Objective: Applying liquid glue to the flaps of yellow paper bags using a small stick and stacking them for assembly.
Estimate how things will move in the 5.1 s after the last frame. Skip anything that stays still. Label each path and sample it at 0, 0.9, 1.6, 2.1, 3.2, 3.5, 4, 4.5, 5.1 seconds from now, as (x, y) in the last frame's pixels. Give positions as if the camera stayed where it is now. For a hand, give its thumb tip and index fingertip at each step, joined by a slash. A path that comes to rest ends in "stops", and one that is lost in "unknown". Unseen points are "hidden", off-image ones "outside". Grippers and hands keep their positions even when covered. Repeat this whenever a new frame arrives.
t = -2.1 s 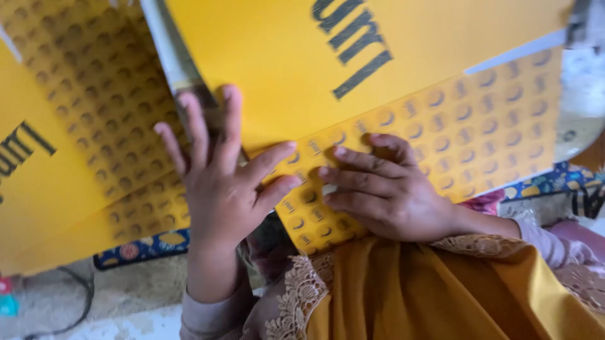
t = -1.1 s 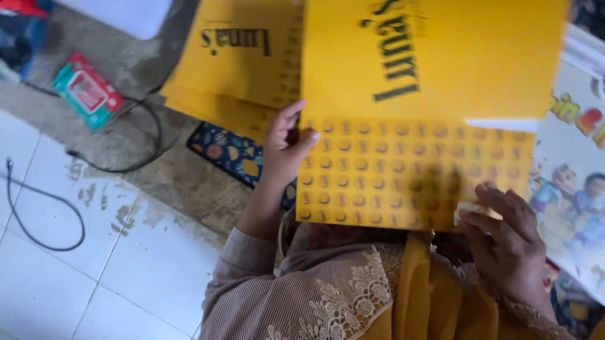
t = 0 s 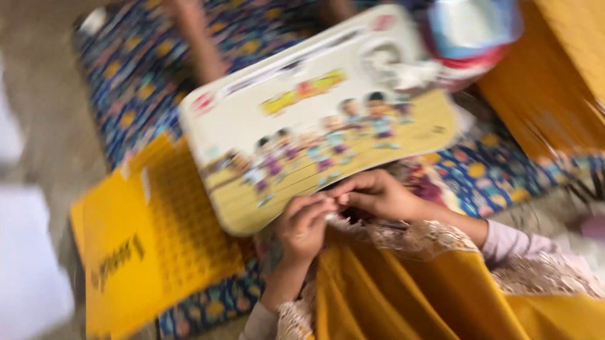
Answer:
yellow Luna's paper bag: hidden outside (468, 80) (336, 105) (266, 161) (267, 158) (269, 151) (260, 143) (277, 138)
small crumpled white tissue: (332, 216) (373, 138) hidden hidden (408, 116) stops
left hand: (333, 207)/(334, 207) (389, 127)/(396, 109) (386, 55)/(428, 50) (235, 128)/(216, 90) (203, 196)/(179, 194) (183, 182)/(157, 177) (210, 184)/(176, 176) (198, 191)/(178, 169) (211, 201)/(194, 175)
right hand: (344, 199)/(333, 196) (542, 107)/(580, 77) (452, 187)/(456, 170) (385, 192)/(383, 183) (335, 203)/(325, 204) (336, 196)/(324, 201) (336, 185)/(322, 187) (441, 104)/(440, 102) (449, 140)/(453, 140)

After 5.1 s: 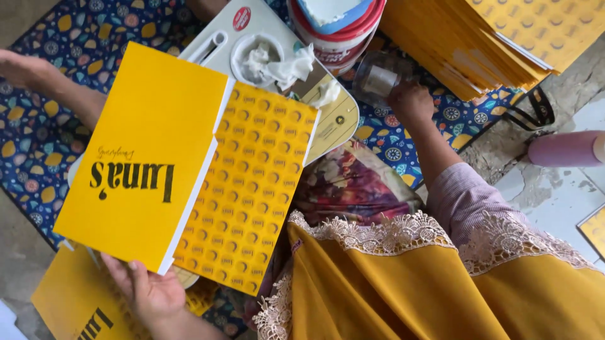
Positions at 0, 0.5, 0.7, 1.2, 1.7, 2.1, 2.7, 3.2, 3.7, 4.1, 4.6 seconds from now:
yellow Luna's paper bag: (194, 165) (193, 170) (191, 169) (197, 177) (198, 178) (198, 177) (199, 168) (204, 163) (201, 161) (183, 164) (158, 199)
small glue stick with white tip: hidden (408, 42) outside outside outside outside outside outside outside (249, 147) (222, 199)
left hand: (135, 268)/(103, 247) (135, 268)/(102, 243) (137, 270)/(102, 249) (144, 268)/(109, 248) (145, 267)/(113, 248) (150, 266)/(114, 248) (150, 256)/(115, 236) (161, 246)/(123, 228) (160, 247)/(120, 230) (161, 240)/(122, 228) (151, 259)/(130, 243)
right hand: (394, 96)/(399, 93) (423, 59)/(425, 57) outside outside outside outside outside outside outside (260, 146)/(257, 146) (231, 191)/(235, 188)

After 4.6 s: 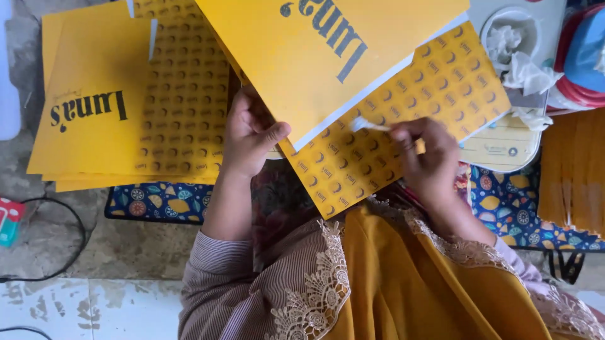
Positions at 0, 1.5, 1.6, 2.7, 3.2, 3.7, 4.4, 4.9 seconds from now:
small glue stick with white tip: (372, 127) (310, 157) (312, 156) (351, 124) (359, 117) (354, 120) (362, 110) (417, 71)
left hand: (296, 125)/(275, 90) (292, 124)/(273, 91) (293, 124)/(273, 89) (293, 125)/(274, 90) (290, 127)/(269, 89) (287, 126)/(269, 89) (289, 122)/(269, 98) (289, 124)/(268, 100)
right hand: (393, 129)/(395, 129) (337, 154)/(339, 158) (338, 154)/(337, 156) (383, 133)/(376, 132) (386, 124)/(382, 126) (380, 126)/(381, 126) (391, 117)/(386, 115) (442, 81)/(437, 81)

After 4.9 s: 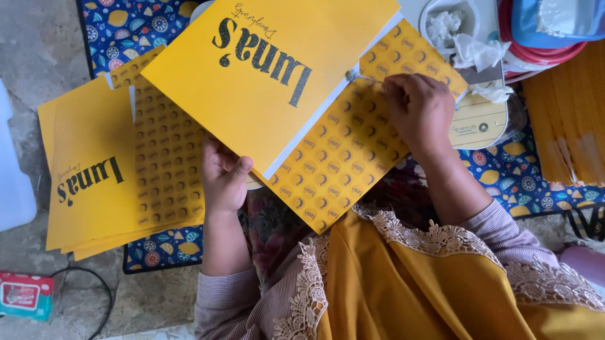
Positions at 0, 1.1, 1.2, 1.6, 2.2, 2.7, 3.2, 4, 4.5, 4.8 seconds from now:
small glue stick with white tip: (367, 78) (367, 85) (354, 98) (361, 95) (371, 83) (318, 144) (389, 70) (376, 78) (340, 113) (316, 138)
right hand: (392, 82)/(387, 83) (393, 88)/(388, 91) (381, 101)/(375, 103) (390, 98)/(385, 97) (397, 87)/(393, 89) (346, 141)/(344, 142) (410, 77)/(410, 80) (405, 82)/(399, 86) (367, 115)/(366, 118) (342, 136)/(343, 139)

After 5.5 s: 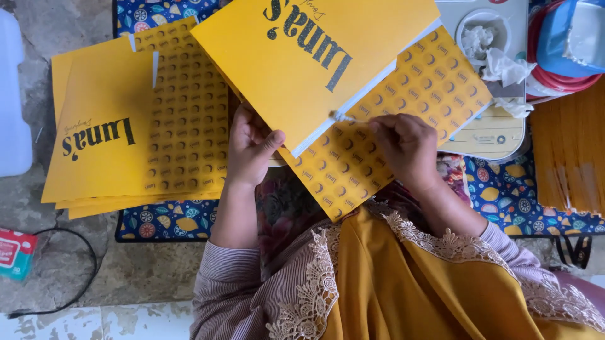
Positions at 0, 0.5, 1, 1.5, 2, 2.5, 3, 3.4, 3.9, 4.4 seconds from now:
small glue stick with white tip: (352, 119) (334, 140) (310, 163) (325, 142) (321, 154) (307, 158) (299, 166) (321, 156) stops
left hand: (281, 132)/(267, 106) (283, 132)/(268, 108) (286, 132)/(269, 108) (286, 135)/(269, 111) (290, 126)/(267, 104) stops
right hand: (375, 125)/(375, 126) (356, 142)/(359, 142) (333, 159)/(337, 159) (347, 141)/(349, 140) (346, 154)/(343, 152) (329, 157)/(329, 157) (326, 163)/(323, 164) (348, 153)/(343, 153) stops

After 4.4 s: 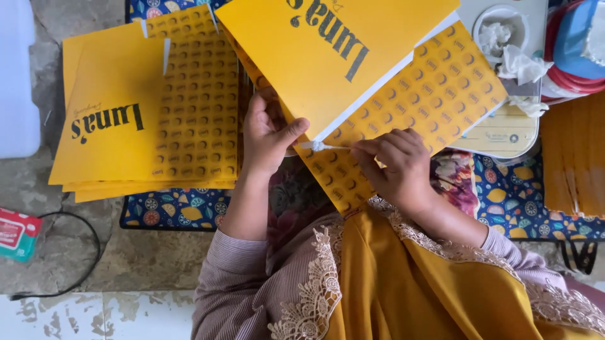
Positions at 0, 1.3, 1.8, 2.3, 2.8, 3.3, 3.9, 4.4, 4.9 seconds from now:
yellow Luna's paper bag: (361, 77) (367, 74) (367, 73) (369, 72) (369, 71) (366, 71) (356, 73) (365, 64) (369, 71)
small glue stick with white tip: (333, 146) (368, 112) (389, 98) (446, 59) (437, 62) (357, 115) (317, 145) (348, 158) (527, 135)
left hand: (310, 119)/(285, 93) (307, 118)/(283, 96) (304, 119)/(281, 100) (302, 117)/(282, 101) (300, 117)/(282, 96) (307, 112)/(284, 86) (302, 111)/(280, 88) (296, 112)/(277, 92) (295, 126)/(293, 101)
right hand: (361, 141)/(358, 144) (399, 114)/(396, 116) (418, 101)/(416, 103) (466, 66)/(465, 68) (460, 72)/(460, 73) (390, 116)/(384, 118) (342, 143)/(342, 143) (371, 151)/(371, 149) (530, 129)/(532, 124)

